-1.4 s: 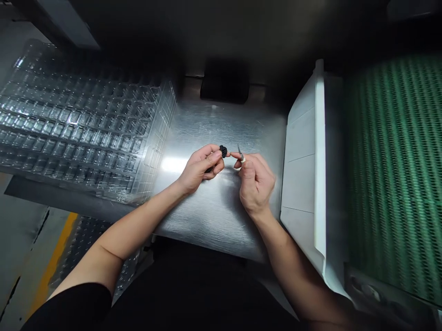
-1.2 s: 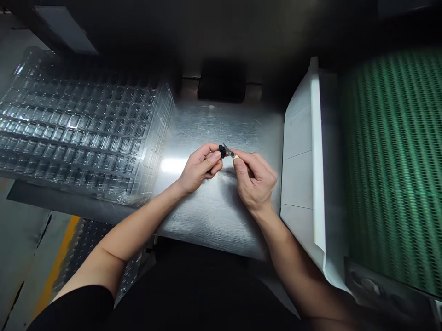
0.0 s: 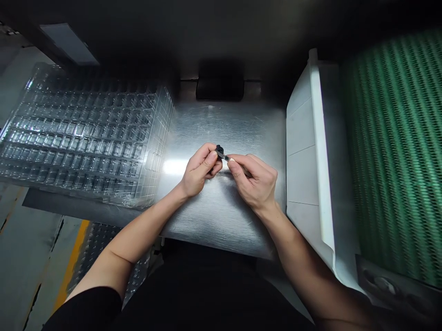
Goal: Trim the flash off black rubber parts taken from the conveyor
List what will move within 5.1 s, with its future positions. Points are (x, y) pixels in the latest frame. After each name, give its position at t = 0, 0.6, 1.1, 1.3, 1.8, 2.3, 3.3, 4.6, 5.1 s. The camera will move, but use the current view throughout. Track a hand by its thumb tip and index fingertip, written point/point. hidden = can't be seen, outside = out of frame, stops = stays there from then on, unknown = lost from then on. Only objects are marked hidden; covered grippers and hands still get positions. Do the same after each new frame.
utility knife: (231, 161) (237, 157) (236, 156) (241, 156) (248, 170) (228, 174) (263, 168) (265, 162) (267, 157)
black rubber part: (220, 151) (219, 152) (221, 154) (216, 149) (220, 154) (215, 151) (222, 163) hidden hidden
black rubber part: hidden hidden hidden (207, 170) (212, 173) (210, 171) (234, 158) (230, 163) (228, 157)
left hand: (218, 150)/(221, 157) (216, 151)/(221, 160) (218, 153)/(223, 161) (216, 148)/(221, 156) (220, 152)/(224, 160) (215, 149)/(219, 156) (221, 156)/(225, 168) (231, 157)/(226, 170) (227, 159)/(230, 158)
right hand: (230, 161)/(226, 161) (237, 158)/(231, 156) (237, 158)/(230, 158) (243, 158)/(233, 156) (224, 165)/(227, 161) (215, 174)/(215, 167) (239, 160)/(235, 157) (233, 160)/(231, 158) (234, 157)/(238, 159)

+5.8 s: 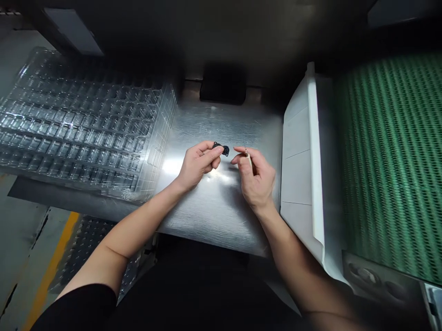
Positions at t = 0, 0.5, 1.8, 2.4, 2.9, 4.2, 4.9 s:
utility knife: (249, 158) (235, 157) (239, 156) (260, 154) (250, 160) (230, 167) (253, 173)
black rubber part: (222, 149) (220, 146) (220, 149) (227, 159) (225, 159) (149, 59) hidden
left hand: (225, 146)/(221, 153) (224, 144)/(217, 152) (225, 146)/(218, 154) (231, 156)/(224, 163) (231, 157)/(225, 164) (160, 40)/(154, 56) (225, 132)/(240, 143)
right hand: (239, 157)/(234, 149) (233, 157)/(232, 166) (237, 155)/(233, 160) (245, 152)/(238, 157) (235, 158)/(235, 160) (226, 166)/(222, 168) (235, 168)/(235, 158)

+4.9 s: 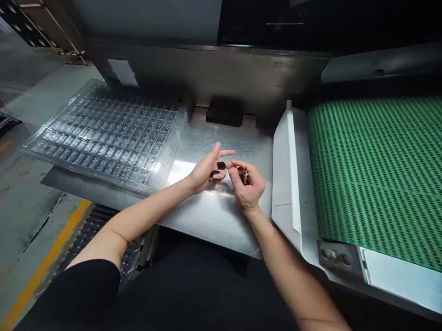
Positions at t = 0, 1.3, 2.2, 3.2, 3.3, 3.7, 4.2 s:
utility knife: (245, 175) (244, 167) (240, 168) (243, 164) (243, 163) (245, 165) (234, 167)
left hand: (224, 141)/(237, 153) (227, 163)/(226, 165) (222, 163)/(221, 166) (226, 166)/(231, 161) (226, 165)/(230, 160) (225, 165)/(229, 161) (220, 158)/(225, 153)
right hand: (231, 169)/(232, 163) (230, 165)/(229, 174) (228, 166)/(227, 173) (230, 162)/(227, 169) (229, 163)/(226, 168) (228, 165)/(226, 166) (232, 167)/(224, 170)

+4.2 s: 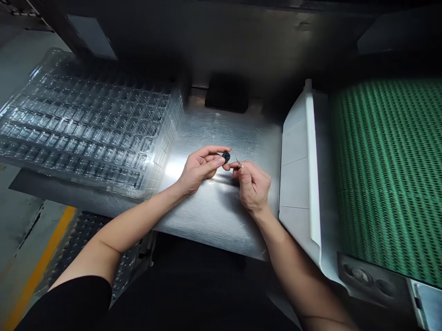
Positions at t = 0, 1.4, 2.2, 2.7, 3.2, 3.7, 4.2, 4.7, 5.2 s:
utility knife: (241, 166) (213, 181) (251, 171) (266, 171) (263, 172) (263, 170) (257, 167) (237, 163) (238, 165)
black rubber part: (226, 156) (216, 153) (213, 154) hidden hidden hidden hidden hidden hidden
black rubber part: hidden (207, 172) (227, 166) (233, 166) (232, 167) (232, 167) (232, 166) (229, 156) (230, 157)
left hand: (226, 158)/(230, 150) (214, 151)/(214, 149) (212, 151)/(213, 149) (230, 162)/(228, 162) (229, 162)/(229, 163) (231, 161)/(233, 163) (237, 167)/(234, 164) (228, 159)/(230, 157) (227, 159)/(232, 160)
right hand: (240, 167)/(228, 168) (211, 176)/(204, 170) (231, 166)/(236, 164) (239, 165)/(245, 163) (238, 166)/(245, 162) (238, 165)/(245, 159) (237, 166)/(243, 155) (238, 165)/(237, 148) (238, 167)/(233, 150)

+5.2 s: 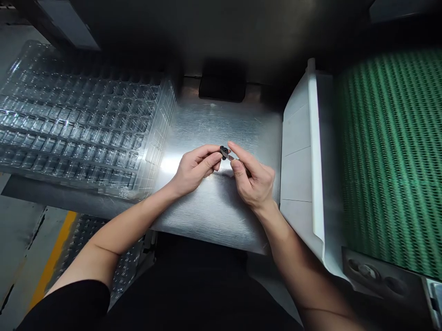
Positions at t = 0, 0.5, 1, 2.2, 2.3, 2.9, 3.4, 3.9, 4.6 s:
utility knife: (234, 160) (234, 158) (233, 159) (231, 161) (229, 160) (226, 160) (213, 155) hidden hidden
black rubber part: (224, 152) (223, 152) (223, 151) (145, 70) (138, 62) hidden hidden hidden hidden
left hand: (222, 154)/(227, 154) (222, 153)/(227, 155) (222, 153)/(226, 156) (146, 78)/(150, 73) (139, 69)/(142, 68) (136, 53)/(136, 57) (369, 30)/(343, 32) outside outside
right hand: (234, 162)/(228, 144) (235, 161)/(228, 145) (234, 162)/(227, 145) (227, 161)/(222, 152) (227, 161)/(221, 152) (228, 160)/(219, 152) (219, 161)/(212, 155) (213, 162)/(211, 158) (212, 164)/(214, 167)

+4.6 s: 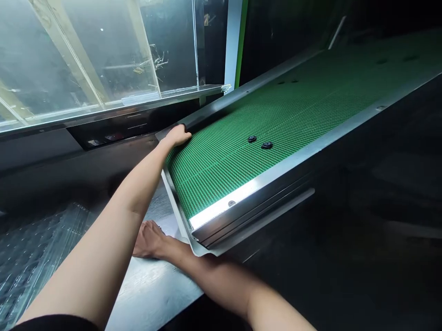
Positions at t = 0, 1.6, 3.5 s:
black rubber part: (267, 145) (267, 145) (226, 147)
left hand: (189, 135)/(187, 135) (240, 131)/(229, 135) (229, 153)/(225, 150)
right hand: (127, 241)/(132, 243) (127, 243)/(125, 243) (133, 235)/(133, 236)

